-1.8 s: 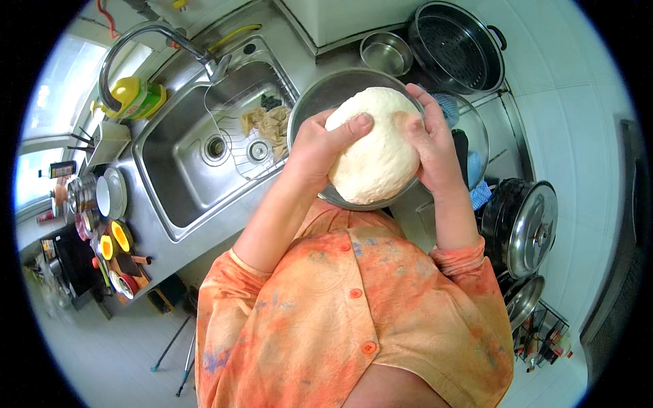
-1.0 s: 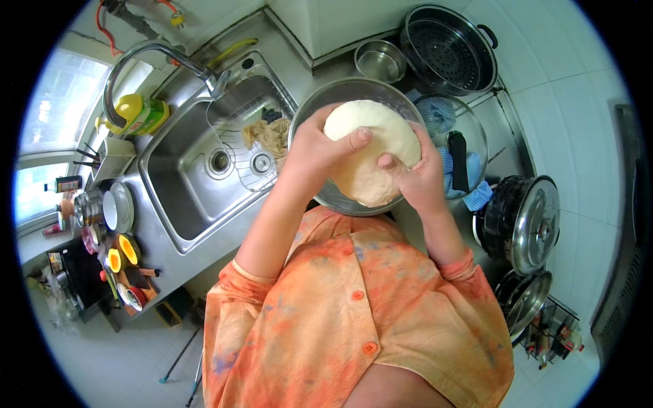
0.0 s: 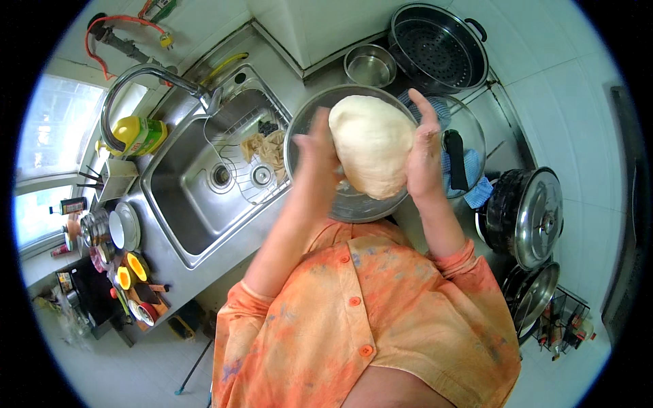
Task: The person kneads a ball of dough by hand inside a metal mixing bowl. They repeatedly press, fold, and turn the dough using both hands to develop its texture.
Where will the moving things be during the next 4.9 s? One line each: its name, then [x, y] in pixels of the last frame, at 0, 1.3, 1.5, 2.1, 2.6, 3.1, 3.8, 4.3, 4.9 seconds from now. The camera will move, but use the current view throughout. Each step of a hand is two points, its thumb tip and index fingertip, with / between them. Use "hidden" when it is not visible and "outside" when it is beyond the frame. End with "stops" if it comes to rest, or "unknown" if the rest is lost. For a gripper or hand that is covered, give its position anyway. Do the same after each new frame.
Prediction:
ball of pale dough: [373, 144] [353, 166] [368, 175] [378, 158] [369, 171] [402, 160] [365, 156] [408, 204] [381, 142]
left hand: [307, 123]/[321, 112] [280, 127]/[332, 110] [297, 135]/[343, 122] [376, 154]/[367, 116] [326, 107]/[358, 106] [387, 126]/[369, 79] [237, 142]/[338, 93] [376, 294]/[388, 197] [353, 103]/[324, 61]
right hand: [424, 124]/[411, 97] [450, 152]/[398, 108] [441, 170]/[396, 119] [390, 136]/[389, 138] [390, 172]/[365, 118] [375, 184]/[385, 146] [461, 199]/[462, 100] [427, 296]/[430, 247] [436, 108]/[402, 92]

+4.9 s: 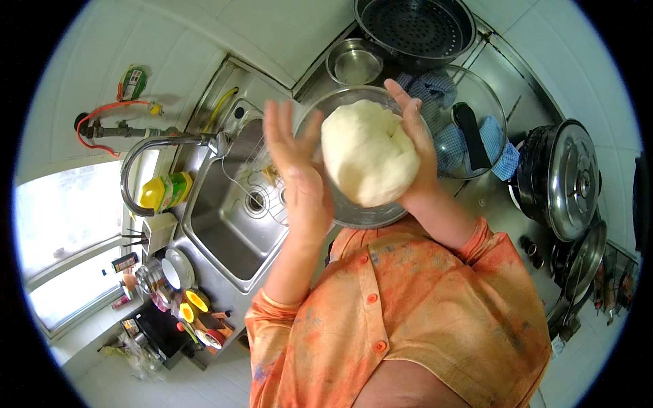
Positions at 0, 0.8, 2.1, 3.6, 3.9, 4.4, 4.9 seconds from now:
ball of pale dough: [369, 153] [346, 231] [366, 235] [361, 161] [331, 185] [357, 220] [331, 174]
left hand: [288, 162]/[276, 101] [267, 215]/[323, 151] [289, 234]/[333, 162] [296, 174]/[318, 138] [268, 171]/[315, 133] [285, 200]/[344, 155] [267, 161]/[317, 128]
right hand: [417, 98]/[377, 91] [342, 298]/[332, 247] [350, 249]/[364, 259] [367, 120]/[354, 111] [378, 184]/[354, 138] [350, 252]/[353, 215] [392, 142]/[356, 114]

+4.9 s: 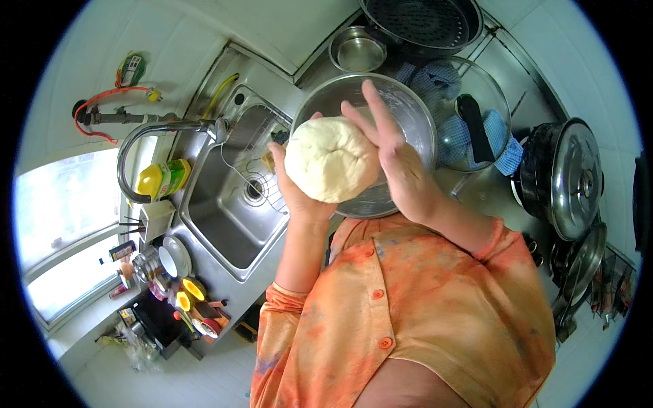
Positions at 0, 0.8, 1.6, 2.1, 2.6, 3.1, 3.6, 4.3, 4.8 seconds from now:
ball of pale dough: [332, 160] [359, 172] [347, 202] [347, 155] [371, 181] [357, 148] [345, 199] [353, 148] [344, 189]
left hand: [265, 146]/[318, 113] [295, 149]/[338, 132] [286, 160]/[346, 140] [309, 180]/[314, 117] [415, 258]/[332, 135] [395, 206]/[302, 120] [289, 195]/[345, 139] [293, 150]/[315, 113] [291, 153]/[339, 133]
right hand: [396, 127]/[359, 98] [352, 112]/[344, 128] [326, 259]/[324, 187] [380, 79]/[349, 95] [419, 168]/[366, 115] [391, 90]/[344, 106] [367, 231]/[323, 142] [390, 87]/[358, 91] [333, 248]/[312, 173]

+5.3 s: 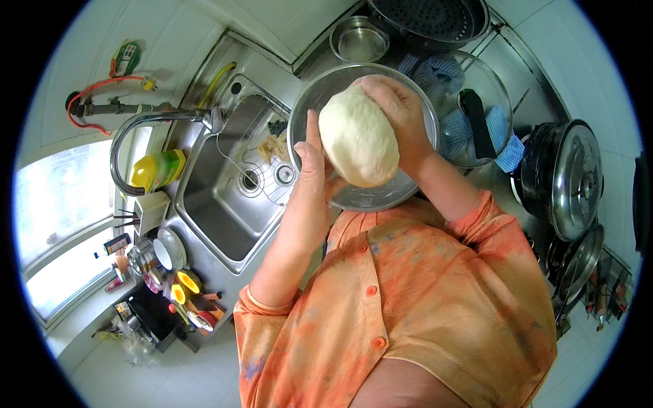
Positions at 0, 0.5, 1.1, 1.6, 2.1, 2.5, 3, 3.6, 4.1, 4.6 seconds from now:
ball of pale dough: [359, 137] [343, 165] [352, 147] [350, 172] [348, 189] [371, 135] [361, 142] [362, 159] [360, 148] [364, 134]
left hand: [298, 134]/[317, 119] [293, 132]/[342, 112] [278, 140]/[316, 107] [289, 139]/[349, 111] [297, 141]/[348, 132] [284, 143]/[277, 132] [313, 148]/[306, 141] [319, 149]/[312, 141] [314, 144]/[303, 136] [312, 145]/[300, 135]
right hand: [367, 82]/[351, 92] [354, 203]/[344, 101] [368, 89]/[356, 110] [407, 117]/[367, 87] [326, 191]/[327, 155] [355, 115]/[361, 105] [361, 145]/[356, 122] [345, 146]/[349, 135] [340, 140]/[342, 126] [354, 134]/[367, 103]

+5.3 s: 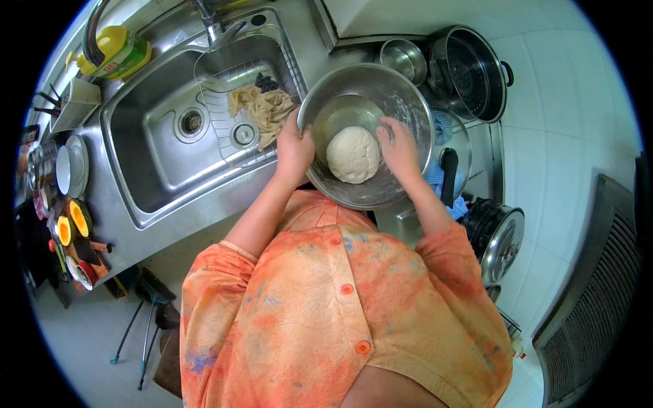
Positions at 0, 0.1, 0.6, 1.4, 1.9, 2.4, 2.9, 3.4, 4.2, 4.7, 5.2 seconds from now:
ball of pale dough: [353, 155] [354, 155] [342, 163] [355, 158] [358, 147] [347, 172] [350, 152] [345, 183] [338, 171] [350, 149] [344, 175]
right hand: [378, 132]/[381, 120] [365, 125]/[367, 113] [317, 139]/[325, 135] [347, 127]/[355, 122] [345, 105]/[354, 111] [337, 169]/[339, 156] [338, 111]/[346, 106] [350, 196]/[345, 167] [345, 167]/[342, 153] [342, 114]/[349, 114] [354, 164]/[350, 164]

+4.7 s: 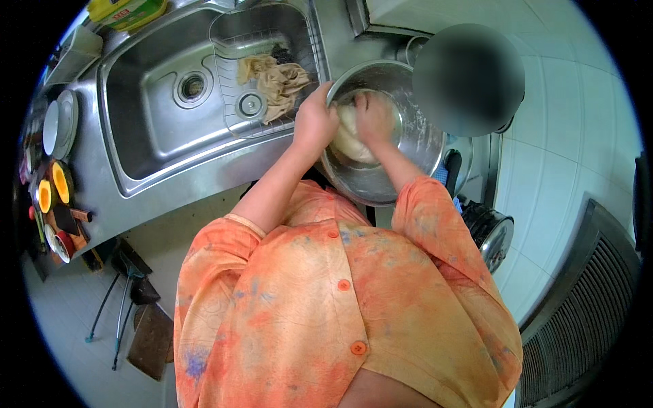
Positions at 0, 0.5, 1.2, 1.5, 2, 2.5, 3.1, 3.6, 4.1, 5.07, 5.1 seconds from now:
ball of pale dough: [359, 135] [354, 160] [362, 128] [351, 154] [362, 129] [346, 157] [360, 133] [375, 137] [363, 139] [360, 163] [360, 159]
right hand: [356, 98]/[362, 99] [367, 150]/[361, 149] [358, 84]/[360, 88] [362, 138]/[365, 142] [371, 79]/[369, 87] [359, 141]/[360, 141] [347, 104]/[346, 104] [380, 123]/[374, 112] [351, 108]/[361, 103] [350, 151]/[352, 141] [348, 146]/[350, 137]

